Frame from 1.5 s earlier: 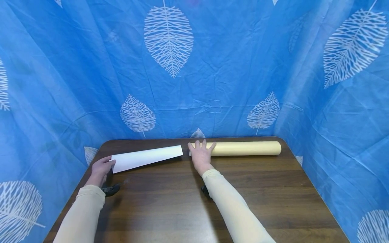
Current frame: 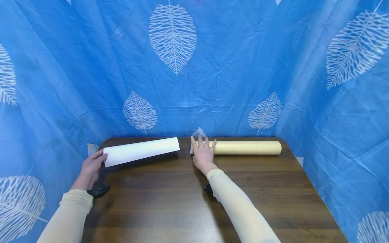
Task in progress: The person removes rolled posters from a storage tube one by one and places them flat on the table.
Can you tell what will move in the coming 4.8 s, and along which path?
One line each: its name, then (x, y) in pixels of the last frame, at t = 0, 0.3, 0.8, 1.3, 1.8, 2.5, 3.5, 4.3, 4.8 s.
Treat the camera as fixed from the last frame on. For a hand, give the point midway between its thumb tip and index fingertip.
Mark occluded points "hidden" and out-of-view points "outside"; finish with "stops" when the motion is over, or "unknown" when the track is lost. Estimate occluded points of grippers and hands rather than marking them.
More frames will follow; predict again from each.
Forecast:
glossy group-photo poster with white back: (142, 151) (143, 148) (158, 150) (172, 152) (180, 157) (189, 161) (218, 192) (244, 196) (247, 196)
left hand: (104, 152) (105, 148) (124, 141) (139, 135) (150, 133) (167, 146) (197, 173) (220, 187) (225, 190)
right hand: (194, 147) (191, 145) (182, 156) (188, 159) (199, 151) (212, 155) (235, 183) (264, 189) (267, 188)

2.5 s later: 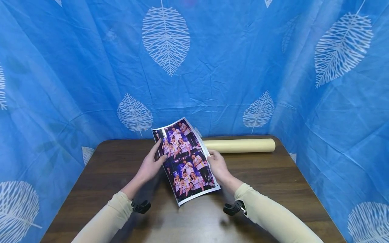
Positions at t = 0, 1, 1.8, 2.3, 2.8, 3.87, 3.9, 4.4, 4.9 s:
glossy group-photo poster with white back: (185, 161) (215, 190) (240, 193) (243, 193) (248, 190) (254, 188) stops
left hand: (163, 146) (194, 172) (217, 185) (221, 188) unknown
right hand: (208, 155) (231, 180) (259, 185) (262, 185) (267, 185) (274, 182) (274, 182) (274, 186) (278, 194)

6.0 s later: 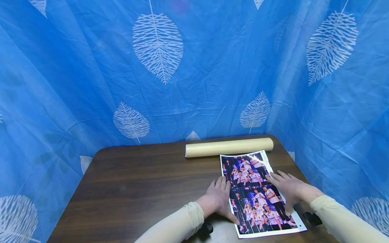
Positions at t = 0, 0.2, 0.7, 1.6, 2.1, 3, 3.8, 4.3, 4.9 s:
left hand: (236, 203) (236, 202) (236, 203) (234, 195) (238, 191) (192, 151) (184, 150) (188, 153) (188, 152)
right hand: (278, 196) (278, 196) (278, 196) (275, 190) (268, 175) (215, 153) (193, 150) (192, 149) (186, 151)

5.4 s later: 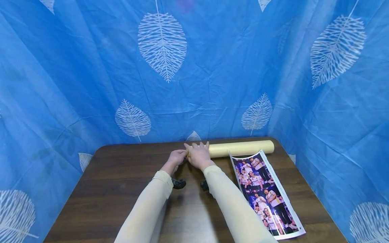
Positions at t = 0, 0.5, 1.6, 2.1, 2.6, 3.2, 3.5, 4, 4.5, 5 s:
left hand: (189, 154) (189, 153) (188, 154) (188, 155) (185, 155) (181, 154) (181, 154) (178, 154) (175, 154) (174, 154)

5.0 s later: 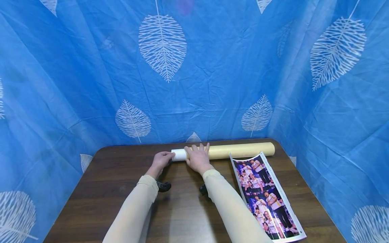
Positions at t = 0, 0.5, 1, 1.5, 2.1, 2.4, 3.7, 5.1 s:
left hand: (174, 155) (174, 156) (170, 156) (179, 156) (186, 154) (186, 154) (178, 155) (174, 156)

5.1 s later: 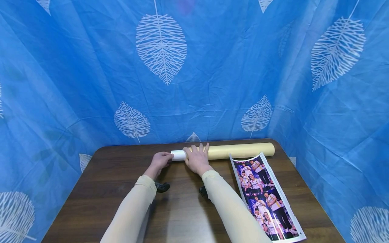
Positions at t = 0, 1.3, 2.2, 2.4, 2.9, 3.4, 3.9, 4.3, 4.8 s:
rolled white poster: (178, 155) (177, 155) (174, 155) (173, 155) (172, 155) (171, 156) stops
left hand: (173, 156) (170, 156) (165, 156) (163, 156) (160, 156) (157, 156) (159, 155) (156, 155) (152, 156)

